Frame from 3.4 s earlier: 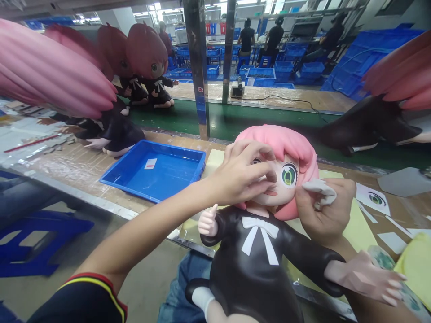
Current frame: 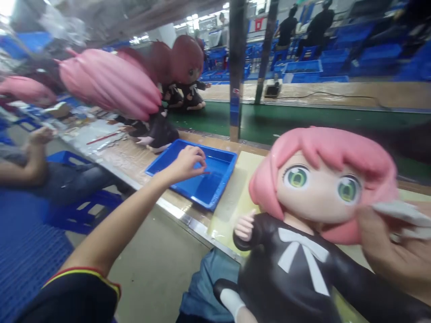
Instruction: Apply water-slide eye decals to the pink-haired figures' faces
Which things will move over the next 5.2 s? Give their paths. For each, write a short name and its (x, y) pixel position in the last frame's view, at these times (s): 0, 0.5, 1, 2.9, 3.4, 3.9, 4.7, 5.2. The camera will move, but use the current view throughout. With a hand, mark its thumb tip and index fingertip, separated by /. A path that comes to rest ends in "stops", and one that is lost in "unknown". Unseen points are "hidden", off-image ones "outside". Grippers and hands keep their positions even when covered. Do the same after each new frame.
pink-haired figure in black dress: hidden hidden (296, 245) (300, 243) (284, 232) (302, 238) (301, 234) (301, 233)
white wiping cloth: hidden hidden (398, 213) hidden hidden (414, 221) (375, 185) (374, 182)
small red mouth decal: (207, 173) (201, 173) (243, 180) (319, 201) (295, 191) (325, 201) hidden hidden
left hand: (207, 167)/(201, 167) (204, 167)/(200, 164) (237, 170)/(238, 173) (299, 199)/(317, 195) (292, 200)/(293, 190) (314, 203)/(308, 200) (309, 203)/(318, 195) (306, 204)/(320, 199)

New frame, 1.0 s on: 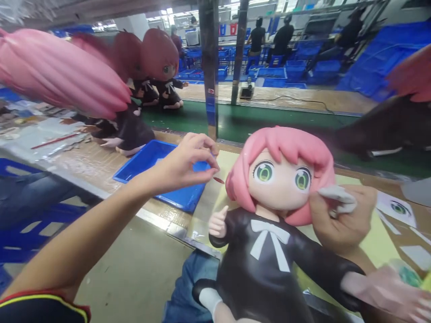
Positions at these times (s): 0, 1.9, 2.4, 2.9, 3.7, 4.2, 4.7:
pink-haired figure in black dress: (268, 235) (269, 233) (256, 225) (271, 229) (269, 225) stops
white wiping cloth: (339, 197) hidden hidden (348, 203) (321, 176) stops
small red mouth decal: (219, 180) (283, 194) (264, 186) (287, 193) hidden hidden hidden
left hand: (213, 170)/(215, 173) (267, 194)/(281, 188) (262, 195)/(261, 186) (278, 196)/(274, 193) (276, 196)/(281, 188) (273, 198)/(283, 192) (272, 197)/(284, 191)

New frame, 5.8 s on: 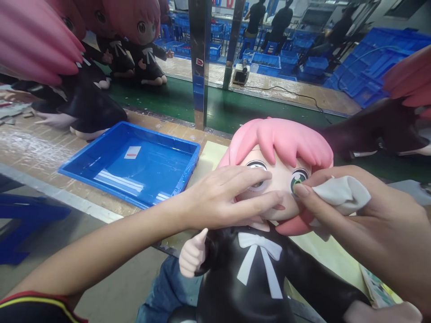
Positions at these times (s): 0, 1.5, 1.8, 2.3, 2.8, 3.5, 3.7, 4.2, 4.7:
pink-haired figure in black dress: (259, 247) (270, 274) stops
small red mouth decal: (279, 207) (286, 215) (286, 215) (286, 215) (286, 215) (286, 216) (285, 216) (286, 216) (283, 214)
left hand: (267, 212)/(274, 197) (256, 198)/(274, 194) (244, 184)/(256, 180) (190, 246)/(234, 236) (189, 203)/(227, 219) (265, 203)/(284, 204) (263, 202)/(285, 202) (269, 207)/(283, 199) (263, 205)/(286, 200)
right hand: (299, 186)/(308, 189) outside outside outside outside outside outside outside outside

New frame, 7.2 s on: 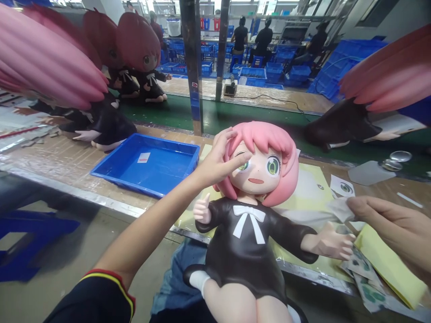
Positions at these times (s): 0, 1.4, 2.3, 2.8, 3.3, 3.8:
pink-haired figure in black dress: (248, 222) (221, 219) (221, 219) (248, 238) (245, 215) (247, 209)
white wiping cloth: hidden (274, 162) (340, 194) (374, 210) (351, 175) (356, 180)
left hand: (248, 156)/(237, 134) (298, 108)/(266, 131) (244, 72)/(239, 93) (204, 274)/(205, 219) (210, 188)/(210, 182) (226, 144)/(224, 159)

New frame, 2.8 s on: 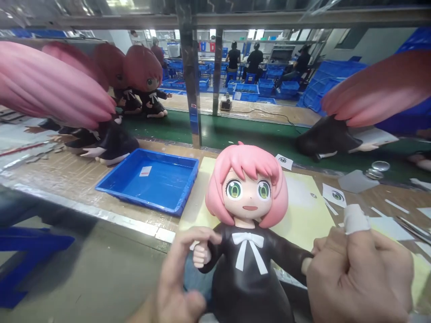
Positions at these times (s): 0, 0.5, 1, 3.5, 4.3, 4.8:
pink-haired figure in black dress: (248, 245) (245, 225) (247, 219) (246, 213) stops
white wiping cloth: (356, 219) (333, 188) (338, 192) hidden (260, 182) (260, 192)
left hand: (211, 278)/(211, 229) (214, 200)/(213, 195) (227, 161)/(226, 174) (259, 171)/(234, 134) stops
right hand: (329, 233)/(327, 223) (314, 203)/(305, 198) (315, 206)/(317, 190) unknown

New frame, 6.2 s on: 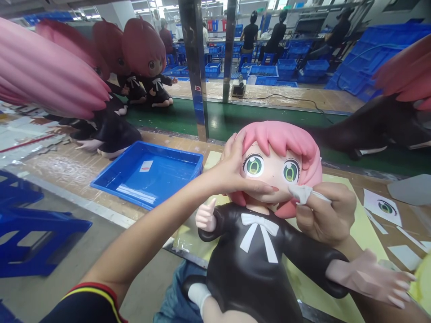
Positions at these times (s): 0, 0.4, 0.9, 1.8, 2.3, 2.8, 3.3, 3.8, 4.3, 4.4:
left hand: (283, 196)/(246, 129) (285, 194)/(247, 128) (283, 196)/(246, 129) (284, 194)/(251, 128) (285, 193)/(251, 127) (281, 191)/(254, 129) (289, 173)/(250, 130) (286, 173)/(251, 130) stops

